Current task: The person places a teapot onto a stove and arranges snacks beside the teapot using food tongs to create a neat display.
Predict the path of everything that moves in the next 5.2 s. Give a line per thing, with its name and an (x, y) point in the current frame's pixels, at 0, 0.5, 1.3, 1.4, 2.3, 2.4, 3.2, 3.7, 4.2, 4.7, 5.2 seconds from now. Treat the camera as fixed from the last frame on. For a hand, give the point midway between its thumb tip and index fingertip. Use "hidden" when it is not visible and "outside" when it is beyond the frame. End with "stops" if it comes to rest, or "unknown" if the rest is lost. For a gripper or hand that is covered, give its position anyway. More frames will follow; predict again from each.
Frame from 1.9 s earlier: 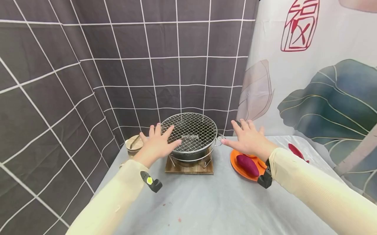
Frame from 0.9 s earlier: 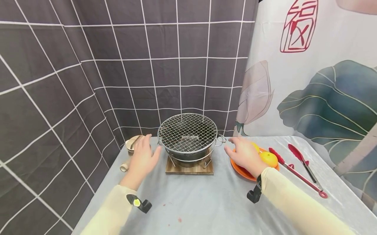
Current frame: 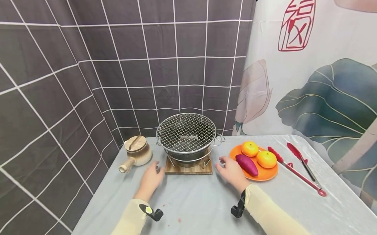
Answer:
left hand: (162, 165) (169, 170) (159, 161) (155, 159) (130, 158) (131, 159) (134, 164) stops
right hand: (220, 162) (214, 167) (211, 168) (211, 168) unknown

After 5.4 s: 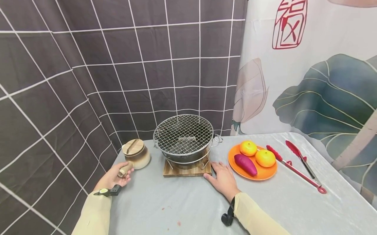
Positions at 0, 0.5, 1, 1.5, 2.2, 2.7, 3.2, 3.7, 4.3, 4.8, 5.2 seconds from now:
ceramic side-handle teapot with wooden lid: (136, 154) (136, 154) (136, 154) (134, 150) (131, 141) (130, 137) (131, 130) (132, 125) (135, 120) (140, 117) (147, 115)
left hand: (132, 167) (132, 167) (132, 166) (131, 161) (127, 153) (126, 149) (126, 142) (128, 136) (131, 131) (135, 127) (143, 125)

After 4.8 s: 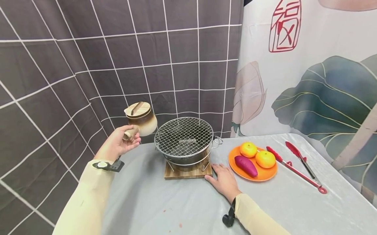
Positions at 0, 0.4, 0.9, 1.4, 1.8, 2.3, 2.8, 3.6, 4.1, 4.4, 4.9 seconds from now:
ceramic side-handle teapot with wooden lid: (141, 119) (148, 118) (154, 116) (160, 117) (164, 119) (166, 120) stops
left hand: (137, 129) (144, 127) (151, 126) (156, 127) (160, 128) (162, 130) (162, 129) (162, 129) (154, 135) (147, 144) (160, 168)

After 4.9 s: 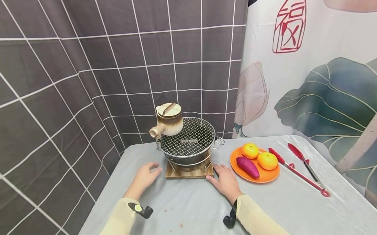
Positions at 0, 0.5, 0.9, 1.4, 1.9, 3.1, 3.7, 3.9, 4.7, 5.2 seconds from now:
red food tongs: (299, 166) (299, 166) (299, 166) (299, 166) (299, 166) (299, 166) (299, 166) (299, 166) (299, 166) (292, 162)
left hand: (161, 167) (169, 172) (172, 175) stops

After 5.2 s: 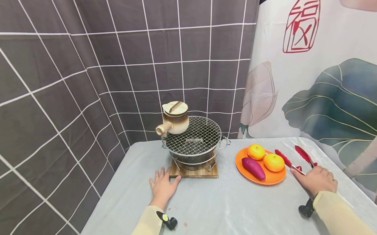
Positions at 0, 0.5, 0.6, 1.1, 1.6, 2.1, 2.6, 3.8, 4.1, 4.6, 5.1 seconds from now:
red food tongs: (305, 166) (305, 166) (304, 165) (311, 162) (308, 157) (304, 161) (301, 171) (299, 174) (298, 173) (301, 169) (298, 163)
orange: (274, 163) (274, 163) (274, 163) (274, 163) (274, 163) (274, 163) (274, 163) (274, 163) (274, 163) (277, 158) (276, 152)
right hand: (309, 173) (310, 174) (310, 174) (317, 170) (316, 163) (316, 166) (312, 172) (309, 177) (309, 176) (315, 170) (314, 164)

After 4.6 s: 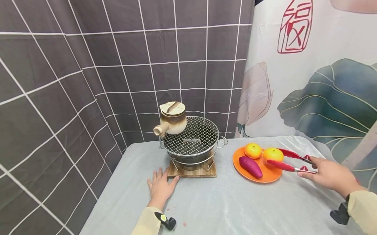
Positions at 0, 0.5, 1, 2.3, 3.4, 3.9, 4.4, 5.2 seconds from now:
red food tongs: (302, 164) (300, 158) (292, 149) (269, 130) (242, 122) (230, 121) (222, 122) (217, 124)
orange: (273, 157) (272, 150) (265, 143) (245, 125) (221, 118) (210, 118) (203, 119) (198, 120)
right hand: (310, 167) (309, 161) (298, 152) (273, 134) (245, 123) (234, 123) (226, 126) (222, 129)

